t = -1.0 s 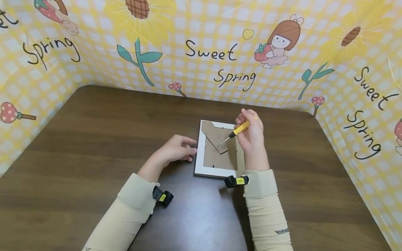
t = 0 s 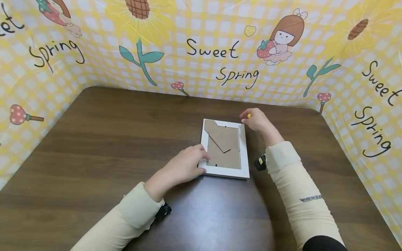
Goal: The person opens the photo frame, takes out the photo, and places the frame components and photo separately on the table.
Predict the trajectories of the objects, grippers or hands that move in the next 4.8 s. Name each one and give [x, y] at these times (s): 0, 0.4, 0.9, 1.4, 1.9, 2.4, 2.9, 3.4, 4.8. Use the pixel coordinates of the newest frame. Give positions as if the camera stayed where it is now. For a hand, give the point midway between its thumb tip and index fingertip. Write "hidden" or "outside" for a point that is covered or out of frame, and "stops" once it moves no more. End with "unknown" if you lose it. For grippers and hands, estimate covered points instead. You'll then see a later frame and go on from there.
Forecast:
yellow-handled screwdriver: [250, 117] [246, 122] [246, 122] [248, 122] [252, 124] [253, 126] [253, 127] [255, 131] [256, 128]
left hand: [201, 165] [199, 169] [200, 167] [198, 164] [194, 158] [193, 156] [191, 154] [187, 149] [174, 140]
right hand: [234, 119] [232, 125] [233, 126] [234, 127] [237, 129] [237, 130] [238, 131] [240, 135] [241, 131]

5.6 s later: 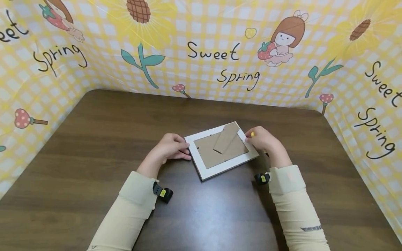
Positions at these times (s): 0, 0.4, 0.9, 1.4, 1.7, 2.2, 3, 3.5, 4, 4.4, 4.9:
yellow-handled screwdriver: [253, 136] [255, 139] [260, 138] [260, 131] [236, 127] [221, 133] [218, 136] stops
right hand: [238, 138] [239, 141] [243, 138] [248, 107] [235, 103] [228, 116] [226, 121] [227, 123] stops

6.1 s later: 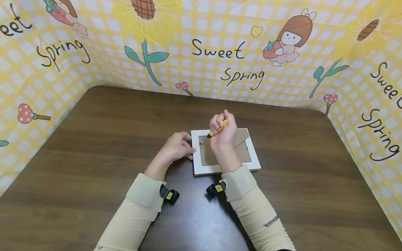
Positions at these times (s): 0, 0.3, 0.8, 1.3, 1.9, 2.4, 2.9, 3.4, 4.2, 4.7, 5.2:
yellow-handled screwdriver: [214, 132] [219, 133] [215, 134] [209, 131] [201, 126] [203, 126] [207, 133] [214, 132] [234, 123] [256, 114] [305, 130]
right hand: [218, 118] [226, 121] [222, 120] [210, 117] [199, 118] [201, 117] [213, 117] [221, 118] [240, 112] [259, 104] [296, 109]

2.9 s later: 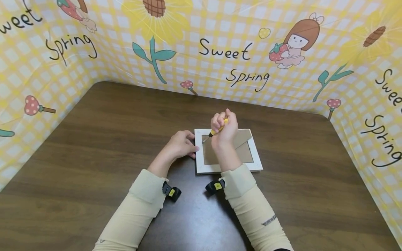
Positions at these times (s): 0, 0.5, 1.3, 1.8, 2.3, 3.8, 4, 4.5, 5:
yellow-handled screwdriver: [215, 131] [222, 131] [242, 122] [265, 113] [313, 131] [317, 161] stops
left hand: [191, 144] [191, 143] [192, 143] [193, 142] [193, 142] [193, 141] [202, 145] [213, 163] [209, 168]
right hand: [219, 117] [226, 117] [245, 113] [265, 106] [301, 112] [307, 139] [294, 127] [239, 123] [234, 133]

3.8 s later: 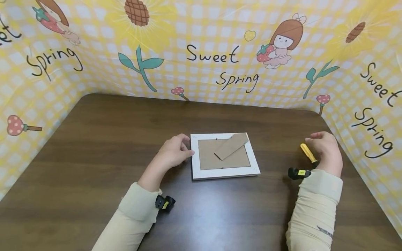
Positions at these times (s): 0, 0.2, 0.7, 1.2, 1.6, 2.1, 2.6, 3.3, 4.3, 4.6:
left hand: [187, 147] [196, 151] [208, 168] [204, 174] [200, 173] [193, 165] [190, 162] [188, 159] [186, 155] [180, 143]
right hand: [300, 137] [287, 125] [232, 125] [228, 136] [229, 136] [232, 137] [233, 142] [233, 145] [234, 151] [230, 141]

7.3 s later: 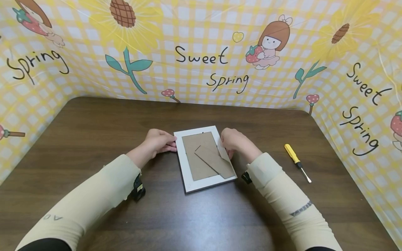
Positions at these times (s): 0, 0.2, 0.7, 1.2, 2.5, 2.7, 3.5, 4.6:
left hand: [170, 139] [170, 138] [171, 137] [166, 150] [172, 157] stops
right hand: [217, 144] [217, 148] [215, 153] [216, 143] [196, 162] stops

